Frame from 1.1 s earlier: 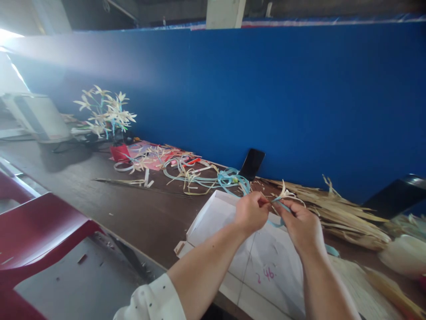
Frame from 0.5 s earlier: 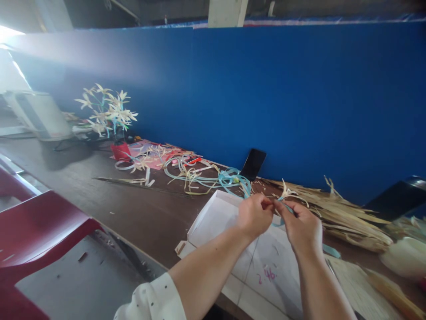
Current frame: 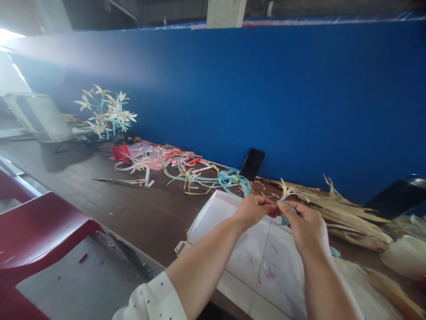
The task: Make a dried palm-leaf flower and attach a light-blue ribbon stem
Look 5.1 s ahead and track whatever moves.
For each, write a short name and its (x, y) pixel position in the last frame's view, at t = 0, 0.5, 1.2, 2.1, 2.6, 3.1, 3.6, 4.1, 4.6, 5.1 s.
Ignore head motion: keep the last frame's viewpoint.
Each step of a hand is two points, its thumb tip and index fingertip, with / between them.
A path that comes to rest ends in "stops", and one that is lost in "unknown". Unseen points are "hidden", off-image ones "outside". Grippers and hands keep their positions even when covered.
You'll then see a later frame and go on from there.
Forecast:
left hand: (281, 206)/(279, 210) (278, 208)/(272, 209) (281, 207)/(277, 209) (288, 210)/(279, 212) (286, 211)/(282, 214) (291, 212)/(284, 214) (284, 215)/(282, 217) (283, 214)/(281, 219) (277, 209)/(275, 212) (278, 208)/(274, 212)

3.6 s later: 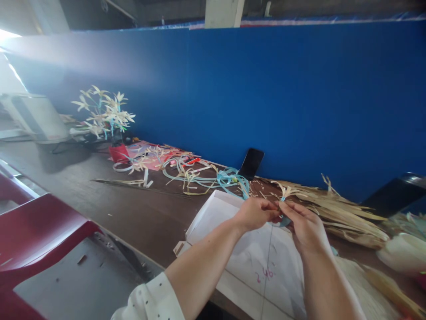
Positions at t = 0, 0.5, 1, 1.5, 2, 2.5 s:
left hand: (282, 214)/(281, 216) (281, 214)/(279, 218) (276, 208)/(274, 212) (276, 207)/(273, 211) (272, 206)/(271, 210) (278, 207)/(275, 210)

